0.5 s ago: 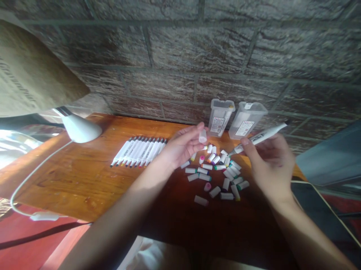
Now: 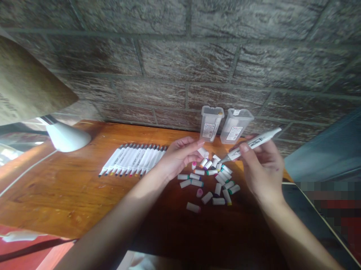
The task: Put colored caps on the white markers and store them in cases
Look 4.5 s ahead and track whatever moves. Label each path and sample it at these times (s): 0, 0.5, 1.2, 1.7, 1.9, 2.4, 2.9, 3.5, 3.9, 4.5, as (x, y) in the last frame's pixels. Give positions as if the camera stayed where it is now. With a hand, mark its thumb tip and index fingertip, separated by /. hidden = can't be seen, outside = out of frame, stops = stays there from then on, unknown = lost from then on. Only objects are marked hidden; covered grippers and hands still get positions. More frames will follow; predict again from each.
white marker with dark tip: (250, 145) (249, 144) (220, 150) (219, 152) (220, 151) (238, 139) (239, 138) (239, 138) (239, 139) (244, 139)
white cap with crimson end: (202, 152) (202, 152) (206, 148) (207, 148) (206, 146) (215, 177) (211, 180) stops
white cap with bright pink end: (194, 165) (194, 165) (194, 165) (194, 165) (194, 165) (194, 165) (194, 165) (194, 165) (195, 163) (205, 142)
left hand: (205, 143)/(201, 147) (204, 142)/(202, 146) (211, 155)/(210, 140) (211, 157)/(205, 131) (210, 153)/(203, 131) (218, 183)/(219, 181) (215, 184)/(217, 186) (200, 162)/(199, 155) (199, 164)/(200, 164) (202, 143)/(201, 138)
right hand: (240, 146)/(245, 141) (244, 144)/(247, 139) (216, 159)/(218, 150) (216, 159)/(217, 153) (216, 158)/(217, 152) (230, 146)/(234, 138) (230, 146)/(234, 139) (231, 145)/(235, 138) (231, 145)/(236, 138) (243, 138)/(245, 137)

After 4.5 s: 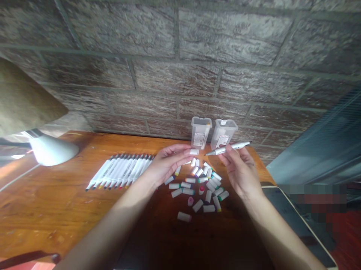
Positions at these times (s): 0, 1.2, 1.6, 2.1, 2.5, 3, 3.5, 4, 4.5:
white marker with dark tip: (228, 149) (223, 153) (223, 152) (221, 153) (218, 158) (219, 157) (217, 162) (206, 175) (212, 170)
white cap with bright pink end: (193, 152) (199, 159) (201, 159) (204, 160) (205, 169) (207, 169) (212, 182) (212, 198) (216, 191)
white cap with pink end: hidden hidden hidden hidden hidden hidden (189, 147) (182, 148) (156, 254)
left hand: (191, 153)/(191, 148) (197, 166)/(199, 156) (199, 167)/(202, 159) (187, 153)/(188, 149) (195, 162)/(197, 158) (195, 162)/(197, 162) (191, 150)/(191, 145) (182, 147)/(184, 140) (174, 138)/(177, 141)
right hand: (227, 147)/(230, 147) (218, 154)/(218, 152) (218, 153)/(217, 154) (218, 149)/(220, 157) (217, 150)/(219, 158) (217, 151)/(219, 158) (212, 155)/(209, 159) (199, 174)/(198, 172) (207, 162)/(206, 162)

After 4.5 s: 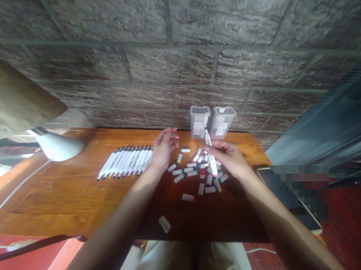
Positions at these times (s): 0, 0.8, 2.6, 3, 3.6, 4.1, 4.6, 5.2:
white marker with dark tip: (211, 154) (214, 149) (217, 150) (217, 149) (216, 149) (218, 146) (222, 142) (220, 143)
white cap with bright pink end: (215, 172) (218, 168) (214, 168) (216, 169) (216, 169) (219, 166) (223, 161) (222, 163)
white cap with pink end: (165, 224) hidden hidden (194, 137) (188, 135) (192, 169) (189, 177) (192, 177)
left hand: (173, 127)/(176, 129) (166, 124)/(177, 132) (232, 249)/(241, 234) (194, 138)/(196, 133) (189, 137)/(190, 132) (194, 173)/(198, 172) (190, 180)/(195, 177) (190, 180)/(198, 184)
right hand: (206, 146)/(205, 147) (209, 144)/(211, 146) (216, 142)/(211, 141) (216, 142)/(211, 141) (212, 143)/(209, 144) (215, 140)/(214, 142) (219, 136)/(218, 140) (217, 137)/(217, 141)

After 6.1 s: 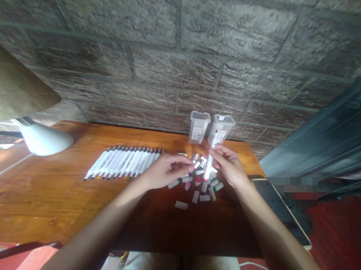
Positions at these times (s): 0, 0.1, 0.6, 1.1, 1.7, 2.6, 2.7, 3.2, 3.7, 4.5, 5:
white marker with dark tip: (211, 157) (207, 158) (196, 158) (198, 154) (223, 154) (226, 167) stops
white marker with pink tip: (161, 162) (161, 162) (161, 162) (161, 162) (161, 162) (161, 162) (161, 162) (163, 165) (179, 162) (191, 164) (189, 169)
white cap with bright pink end: (207, 175) (201, 177) (185, 176) (186, 172) (228, 168) (234, 177) stops
left hand: (193, 170)/(196, 169) (193, 166)/(196, 167) (197, 172)/(199, 167) (194, 164)/(197, 161) (166, 141)/(166, 142) (162, 151)/(158, 154) (163, 154)/(158, 157) (165, 161)/(160, 163) (179, 151)/(172, 161) (191, 161)/(188, 162) (189, 159)/(189, 160)
right hand: (210, 151)/(208, 152) (207, 154)/(205, 154) (200, 162)/(196, 156) (199, 160)/(197, 156) (221, 154)/(221, 153) (222, 164)/(225, 167) (222, 163)/(225, 167) (221, 157)/(224, 161) (209, 156)/(208, 160) (189, 174)/(202, 173) (192, 178)/(200, 175)

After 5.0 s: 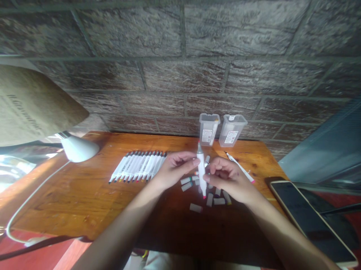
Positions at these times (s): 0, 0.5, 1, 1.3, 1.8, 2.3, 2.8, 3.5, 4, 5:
white marker with pink tip: (201, 172) (229, 153) (221, 157) (217, 160) (204, 171) (204, 171) (207, 166) (229, 150) (214, 164) (213, 169)
white cap with pink end: (201, 189) (201, 189) (201, 187) (200, 164) (189, 150) (191, 151) (186, 146) (194, 151) stops
left hand: (201, 162)/(201, 162) (205, 186)/(206, 182) (204, 192)/(206, 193) (200, 165)/(201, 163) (188, 148)/(189, 144) (190, 150)/(192, 144) (184, 146)/(185, 140) (194, 152)/(194, 143) (195, 154)/(194, 143) (196, 155)/(195, 147)
right hand: (205, 180)/(213, 177) (231, 153)/(226, 146) (223, 159)/(218, 157) (217, 166)/(221, 162) (206, 178)/(202, 169) (206, 178)/(202, 169) (209, 171)/(206, 163) (227, 155)/(225, 150) (211, 168)/(208, 161) (212, 167)/(212, 154)

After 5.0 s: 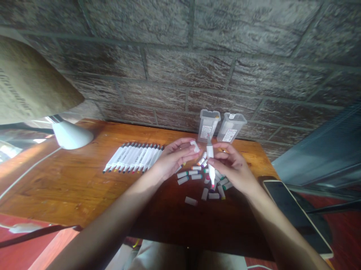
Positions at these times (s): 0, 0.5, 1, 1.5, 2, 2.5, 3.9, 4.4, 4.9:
white marker with pink tip: (211, 164) (235, 153) (236, 148) (229, 162) (224, 164) (235, 165) (236, 166) (249, 155) (246, 156)
white cap with pink end: (195, 146) (193, 148) (193, 149) (193, 151) (194, 152) (193, 151) (194, 154) stops
left hand: (195, 149)/(194, 141) (193, 145)/(193, 143) (194, 144)/(192, 146) (196, 147)/(193, 149) (196, 149)/(193, 152) (194, 147)/(193, 151) (199, 148)/(194, 155) stops
right hand: (210, 161)/(211, 149) (228, 153)/(221, 145) (226, 151)/(223, 145) (212, 162)/(212, 155) (209, 163)/(208, 156) (215, 162)/(216, 155) (213, 164)/(213, 159) (227, 154)/(227, 158) (226, 154)/(226, 159)

